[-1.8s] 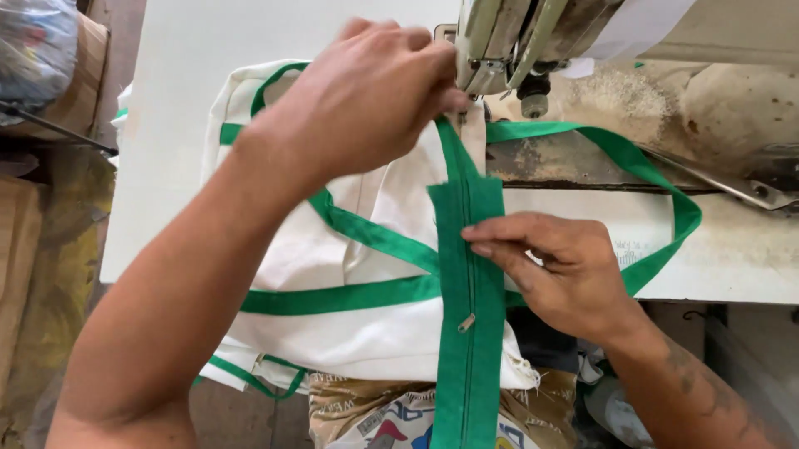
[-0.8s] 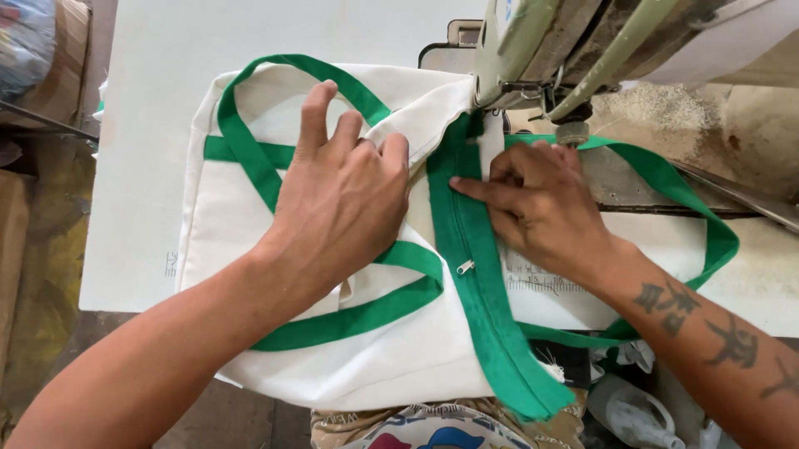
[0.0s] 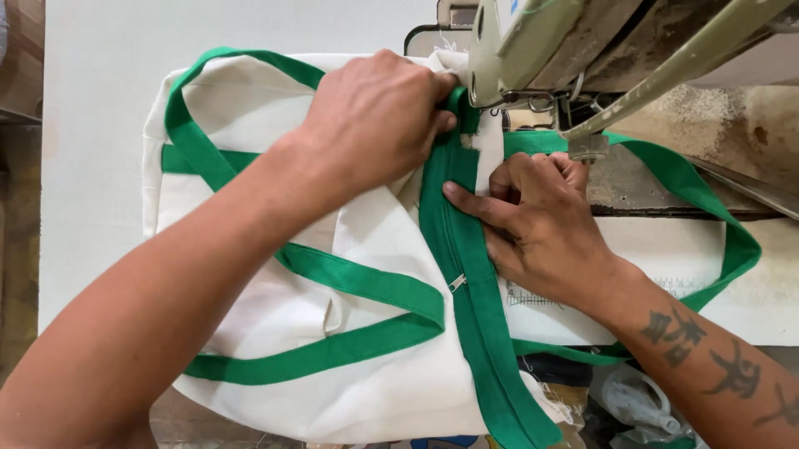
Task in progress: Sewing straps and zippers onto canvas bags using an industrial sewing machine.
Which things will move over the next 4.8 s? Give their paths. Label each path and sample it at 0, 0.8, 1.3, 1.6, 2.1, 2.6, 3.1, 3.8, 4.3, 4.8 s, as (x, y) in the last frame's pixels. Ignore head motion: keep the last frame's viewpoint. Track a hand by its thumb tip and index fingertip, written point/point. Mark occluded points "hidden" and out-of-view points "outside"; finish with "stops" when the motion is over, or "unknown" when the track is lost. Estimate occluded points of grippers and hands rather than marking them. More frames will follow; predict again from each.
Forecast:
white canvas bag with green straps: (327, 247) (329, 243) (325, 221) (322, 228) (321, 223) (325, 231) (312, 246) (323, 225) stops
green zipper strip: (462, 256) (458, 243) (457, 228) (454, 238) (455, 230) (455, 239) (455, 237) (464, 234) stops
left hand: (453, 118)/(446, 96) (463, 221)/(455, 158) (460, 223)/(454, 161) (460, 235)/(451, 168) (458, 231)/(450, 164) (459, 234)/(449, 161) (457, 238)/(449, 165) (472, 228)/(463, 158) (471, 224)/(457, 152) (476, 216)/(467, 153)
right hand: (474, 215)/(443, 194) (477, 239)/(461, 166) (483, 226)/(481, 157) (487, 230)/(487, 165) (470, 252)/(491, 220) (470, 251)/(495, 225) (482, 238)/(496, 236) (485, 238)/(500, 241) (481, 233)/(500, 242) (480, 228)/(506, 243)

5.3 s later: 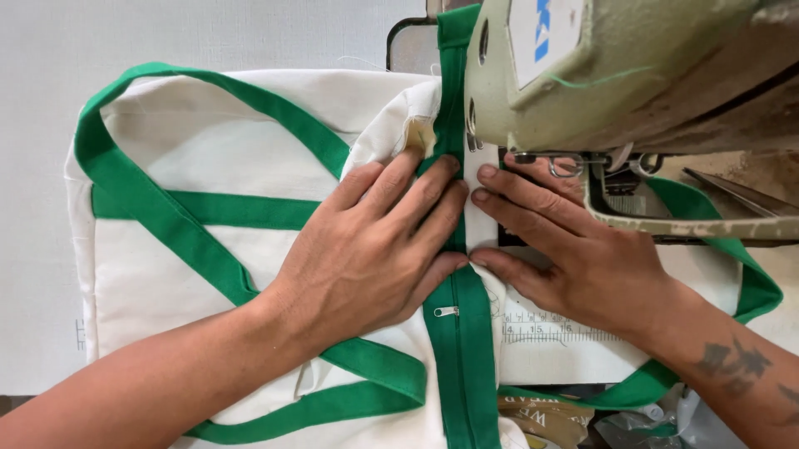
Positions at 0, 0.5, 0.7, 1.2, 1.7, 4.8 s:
green zipper strip: (456, 264) (458, 250) (459, 250) (457, 251) (455, 255) (450, 237)
left hand: (474, 254)/(461, 181) (475, 240)/(464, 168) (478, 241)/(466, 169) (475, 243)/(467, 171) (471, 242)/(472, 173) (459, 236)/(455, 174)
right hand: (474, 258)/(478, 193) (477, 238)/(481, 175) (479, 239)/(482, 178) (476, 237)/(480, 183) (586, 130)/(607, 144) (577, 103)/(551, 98)

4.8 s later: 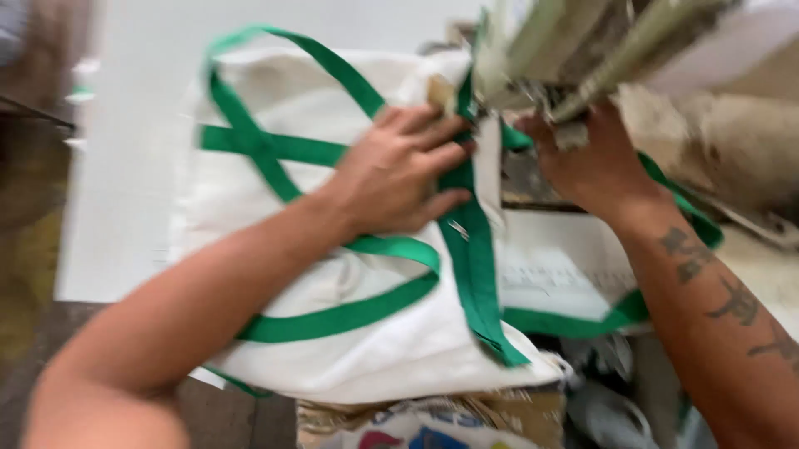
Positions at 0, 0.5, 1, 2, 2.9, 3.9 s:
right hand: (560, 126)/(542, 124) (618, 152)/(610, 142) (556, 145)/(545, 123) (590, 153)/(576, 136) (529, 144)/(523, 129) (530, 134)/(531, 123)

